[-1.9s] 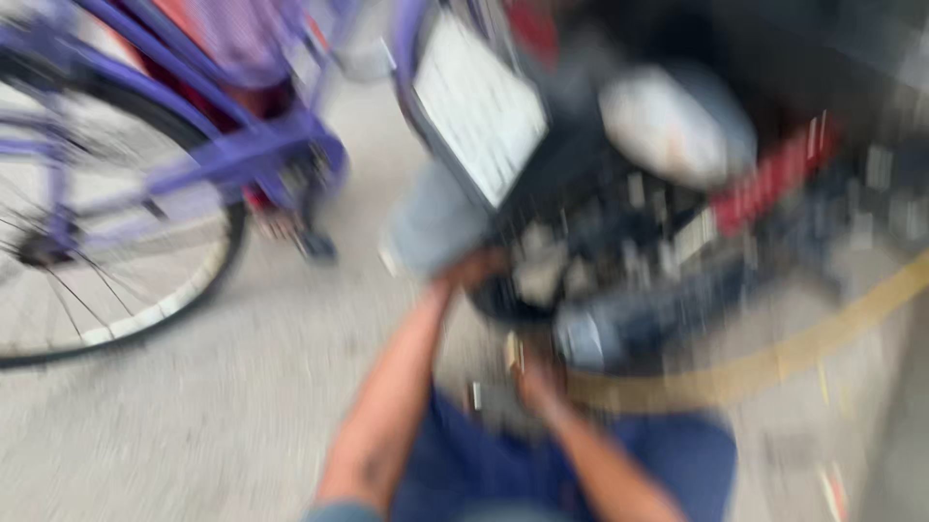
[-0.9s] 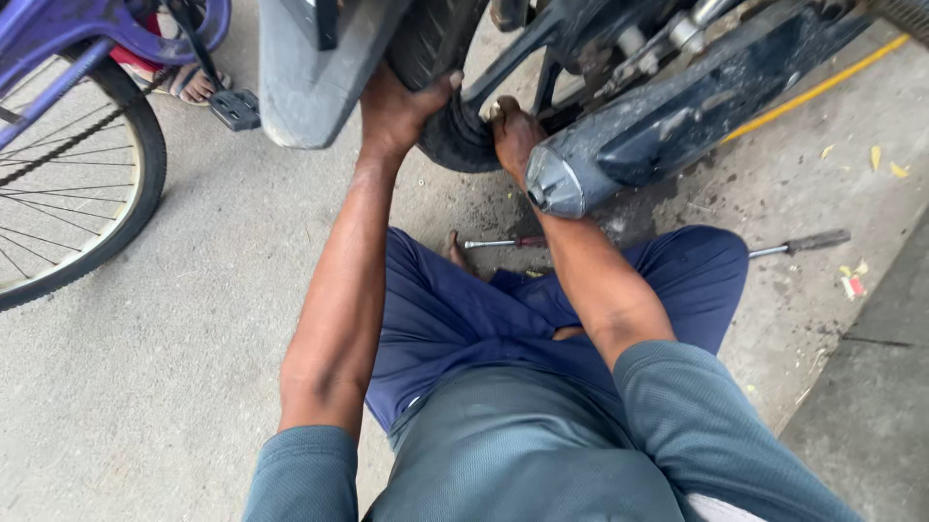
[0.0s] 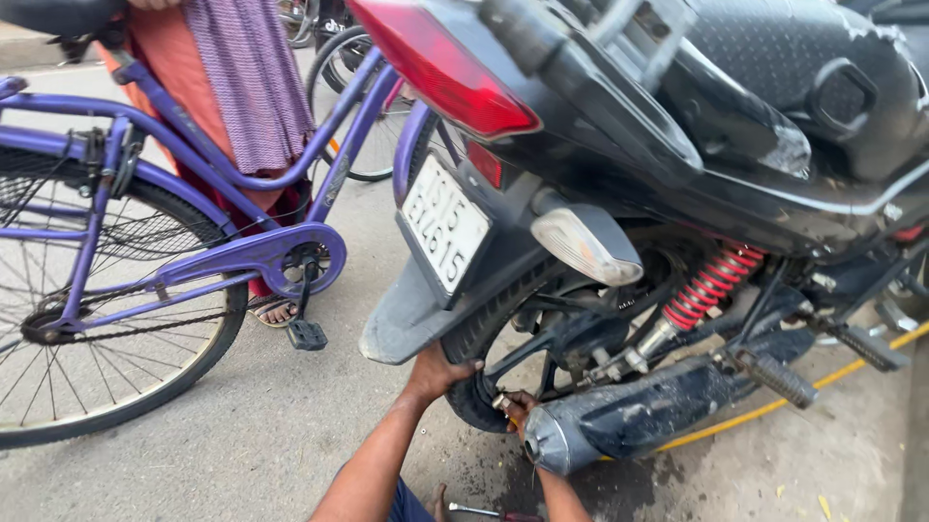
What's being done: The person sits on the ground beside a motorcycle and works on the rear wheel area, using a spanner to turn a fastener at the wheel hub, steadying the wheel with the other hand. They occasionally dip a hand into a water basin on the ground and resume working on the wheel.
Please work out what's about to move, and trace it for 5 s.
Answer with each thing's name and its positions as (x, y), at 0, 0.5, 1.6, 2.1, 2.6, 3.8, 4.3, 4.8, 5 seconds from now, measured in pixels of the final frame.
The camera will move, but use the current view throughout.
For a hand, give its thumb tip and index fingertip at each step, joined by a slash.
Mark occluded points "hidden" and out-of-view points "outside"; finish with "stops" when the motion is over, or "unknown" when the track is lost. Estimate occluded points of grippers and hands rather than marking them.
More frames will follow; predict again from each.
yellow air hose with brass nozzle: (755, 412) (731, 463) (731, 424) (733, 422) (736, 420) (728, 446) (735, 425) (729, 438) (730, 437)
right hand: (500, 388)/(495, 387) (522, 398)/(523, 391) (492, 392)/(498, 385) (492, 391)/(498, 385) (492, 391)/(497, 386) (511, 384)/(511, 381) (511, 387)/(511, 382) (502, 396)/(508, 390) (499, 398)/(505, 395)

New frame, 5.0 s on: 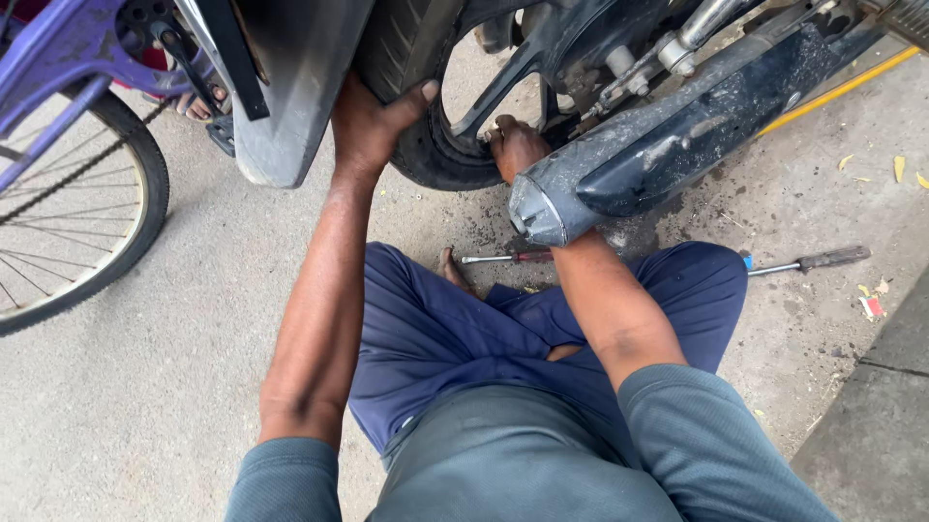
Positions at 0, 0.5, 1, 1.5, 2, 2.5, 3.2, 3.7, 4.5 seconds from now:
yellow air hose with brass nozzle: (806, 107) (821, 96) (833, 88) (836, 85) (839, 83) (843, 79) (845, 75) stops

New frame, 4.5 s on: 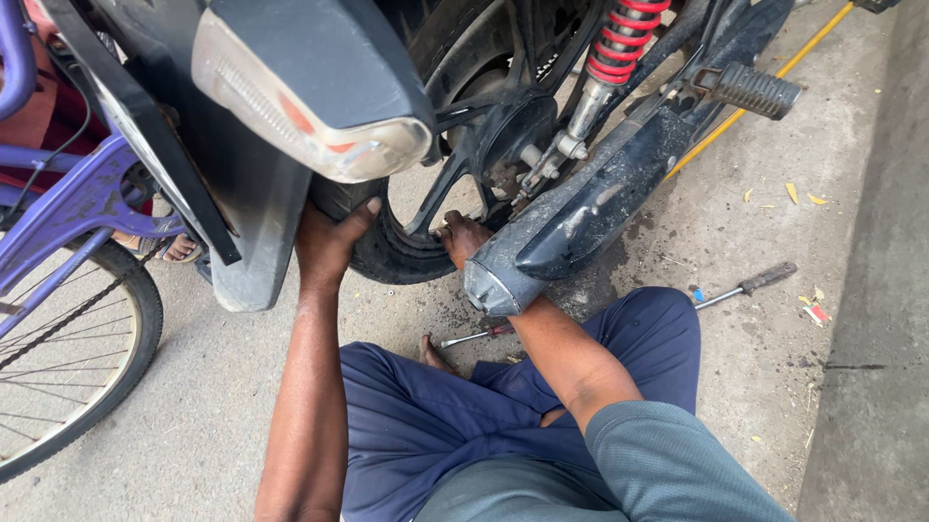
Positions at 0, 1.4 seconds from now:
yellow air hose with brass nozzle: (711, 136) (682, 197)
right hand: (444, 230)/(451, 225) (474, 249)/(476, 240)

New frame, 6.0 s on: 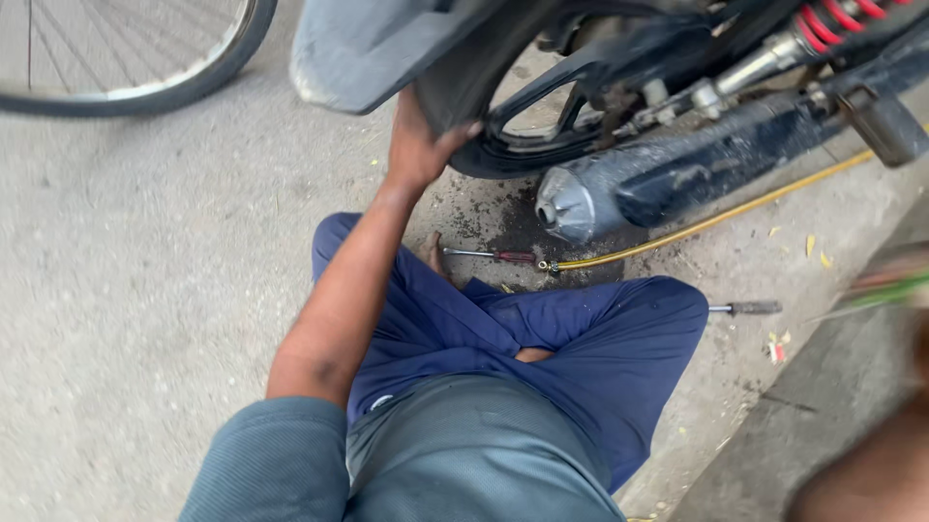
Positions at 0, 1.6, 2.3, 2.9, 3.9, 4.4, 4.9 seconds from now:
small green-handled tool: hidden (541, 131) (550, 105) (552, 94) (544, 106) (539, 113) (545, 109)
left hand: (479, 130)/(427, 74) (528, 48)/outside (510, 88)/(499, 95) (517, 74)/(481, 10) (517, 78)/(488, 64) (527, 79)/(485, 33) (532, 73)/(499, 17)

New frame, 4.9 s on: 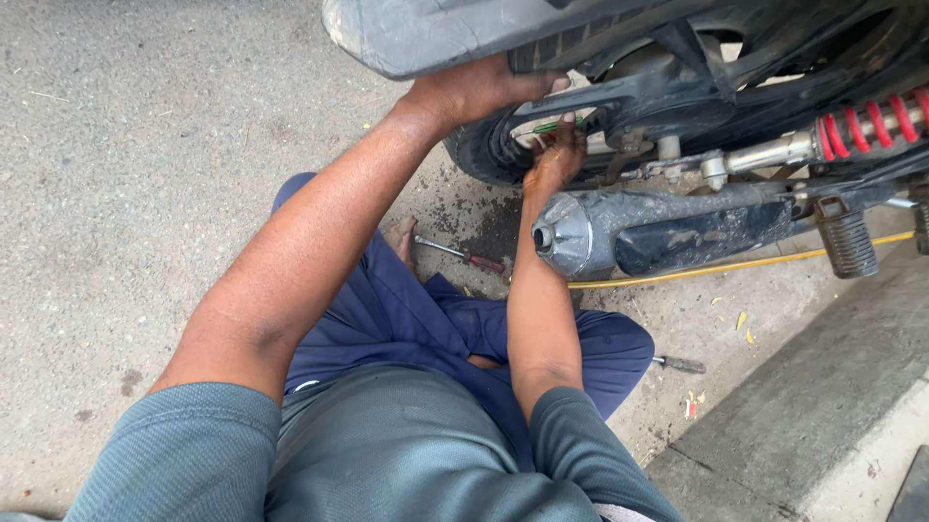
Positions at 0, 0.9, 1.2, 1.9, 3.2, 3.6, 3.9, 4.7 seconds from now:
right hand: (578, 104)/(566, 104) (565, 110)/(580, 90) (565, 108)/(579, 93) (560, 115)/(581, 93) (541, 115)/(592, 92) (547, 119)/(560, 107) (549, 119)/(555, 110) (510, 122)/(518, 125)

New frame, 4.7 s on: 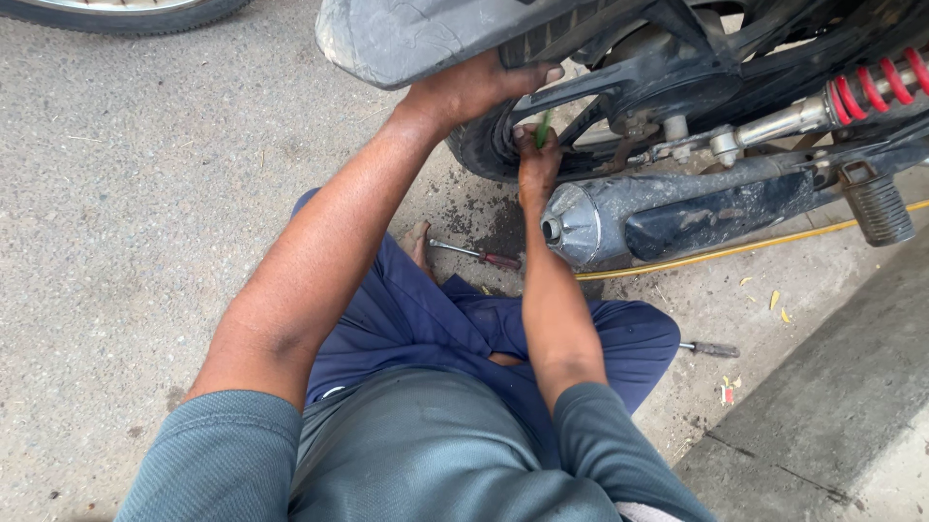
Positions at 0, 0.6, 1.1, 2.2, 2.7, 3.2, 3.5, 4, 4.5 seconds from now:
small green-handled tool: (543, 130) (540, 122) (544, 121) (542, 106) (544, 106) (546, 106) (548, 106) (540, 103) (551, 106)
left hand: (553, 80)/(524, 19) (607, 42)/(592, 13) (630, 18)/outside outside unknown
right hand: (512, 118)/(521, 121) (516, 115)/(516, 113) (517, 102)/(521, 102) (508, 93)/(511, 94) (484, 69)/(485, 77) (501, 84)/(502, 80) (518, 89)/(519, 82) (517, 86)/(514, 88) (526, 86)/(524, 89)

